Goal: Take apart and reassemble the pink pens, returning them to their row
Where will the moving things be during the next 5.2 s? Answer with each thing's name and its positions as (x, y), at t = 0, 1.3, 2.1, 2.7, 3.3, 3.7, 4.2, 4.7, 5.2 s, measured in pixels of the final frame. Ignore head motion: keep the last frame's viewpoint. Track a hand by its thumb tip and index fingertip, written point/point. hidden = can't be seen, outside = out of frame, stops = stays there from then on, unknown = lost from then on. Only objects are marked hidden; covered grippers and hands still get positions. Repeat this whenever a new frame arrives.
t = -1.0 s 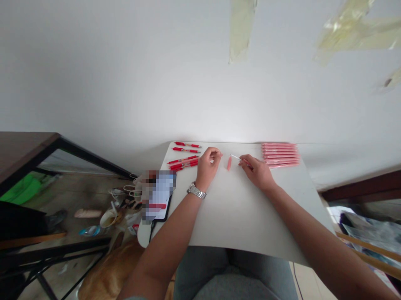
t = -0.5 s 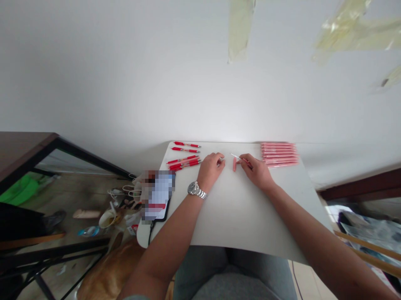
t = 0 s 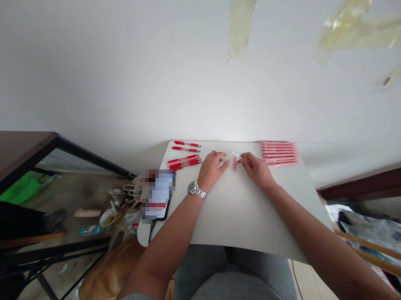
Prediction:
pink pen tip section: (234, 164) (228, 157) (220, 152) hidden hidden hidden (221, 158) stops
white pen refill: (237, 155) (242, 151) (240, 151) (239, 152) (236, 153) (232, 157) (218, 160) (217, 167) (218, 167)
left hand: (227, 162)/(227, 157) (224, 162)/(230, 162) (225, 161)/(226, 159) (222, 160)/(223, 155) (228, 157)/(228, 154) (233, 159)/(234, 157) (216, 148)/(211, 147) (216, 157)/(216, 156) (229, 159)/(230, 155)

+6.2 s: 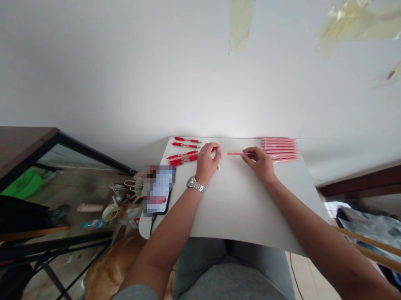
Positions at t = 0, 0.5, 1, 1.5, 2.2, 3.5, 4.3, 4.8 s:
left hand: (220, 150)/(222, 149) (217, 149)/(218, 149) (216, 149)/(217, 150) (215, 149)/(217, 149) (212, 147)/(214, 148) (220, 151)/(222, 150) (224, 158)/(226, 157) (222, 152)/(225, 151)

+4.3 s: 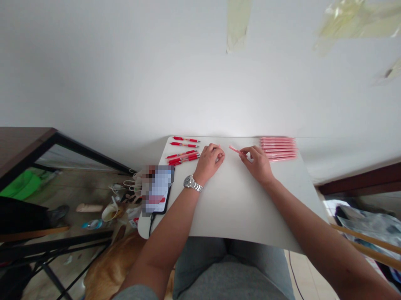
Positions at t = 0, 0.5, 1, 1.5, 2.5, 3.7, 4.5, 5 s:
pink pen tip section: hidden hidden hidden hidden hidden (224, 153) (235, 160) (235, 160)
left hand: (222, 157)/(224, 157) (220, 152)/(223, 150) (224, 152)/(226, 151) (222, 151)/(224, 149) (220, 156)/(220, 154) (220, 148)/(221, 148) (226, 150)/(228, 147) (230, 157)/(232, 152)

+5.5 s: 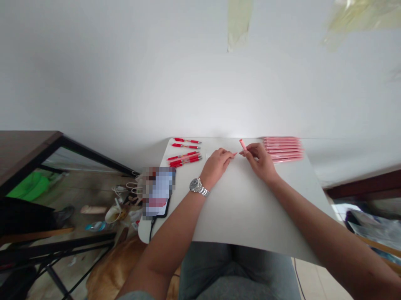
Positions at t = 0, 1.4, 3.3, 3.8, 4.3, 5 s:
pink pen barrel: (244, 146) (239, 151) (237, 154) stops
pink pen tip section: (232, 157) hidden hidden (211, 150) (213, 150) (215, 150)
left hand: (231, 159)/(234, 158) (209, 155)/(206, 155) unknown
right hand: (245, 153)/(248, 150) (242, 156)/(244, 155) (241, 159)/(242, 157) (240, 159)/(242, 156) (240, 160)/(238, 156) (240, 161)/(238, 156)

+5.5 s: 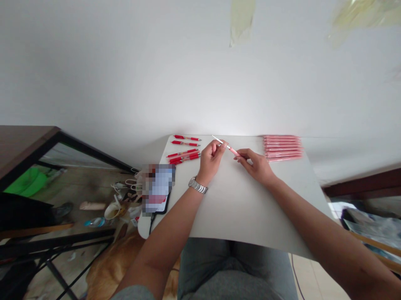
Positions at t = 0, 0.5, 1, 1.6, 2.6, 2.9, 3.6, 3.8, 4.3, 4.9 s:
pink pen barrel: (235, 152) (247, 145) (247, 148) (242, 152) (239, 154) (246, 149) (237, 155) (237, 155) (236, 154) (239, 153)
pink pen tip section: (214, 148) (200, 146) (205, 146) (209, 148) hidden hidden (208, 143) (213, 145) (222, 147) (223, 146)
white pen refill: (221, 142) (207, 140) (212, 141) (220, 141) (228, 147) (248, 133) (226, 150) (226, 149) hidden hidden
left hand: (229, 145)/(222, 155) (208, 138)/(209, 143) (214, 139)/(212, 147) (221, 142)/(222, 144) (234, 150)/(234, 150) unknown
right hand: (238, 159)/(236, 155) (243, 154)/(246, 146) (245, 153)/(250, 141) (242, 158)/(245, 147) (240, 158)/(236, 153) (244, 154)/(245, 148) (240, 160)/(237, 156) (240, 160)/(236, 156) (240, 159)/(235, 155) (239, 158)/(242, 153)

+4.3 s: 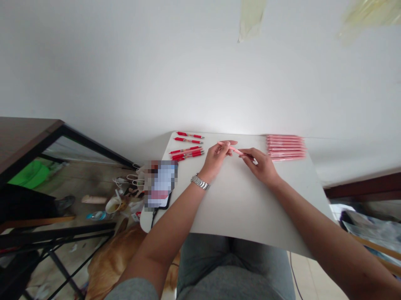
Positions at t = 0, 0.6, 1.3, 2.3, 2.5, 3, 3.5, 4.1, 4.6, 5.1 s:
pink pen barrel: (239, 152) (242, 151) (244, 150) (242, 149) (242, 150) (243, 151) (242, 149) (256, 152) (258, 155) (260, 155)
pink pen tip section: (226, 145) (227, 144) (227, 143) (225, 142) (225, 142) (226, 143) (228, 143) (241, 162) (252, 171) (254, 172)
left hand: (230, 143)/(236, 145) (233, 146)/(233, 144) (231, 144)/(231, 142) (229, 142)/(229, 141) (228, 141)/(229, 141) (230, 142)/(230, 141) (232, 143)/(234, 142) (213, 135)/(223, 140) stops
right hand: (243, 158)/(238, 153) (242, 157)/(245, 152) (246, 154)/(249, 151) (249, 152)/(246, 155) (245, 155)/(246, 154) (245, 156)/(245, 152) (250, 152)/(249, 156) (263, 144)/(261, 147) (260, 144)/(264, 142) (262, 144)/(264, 145)

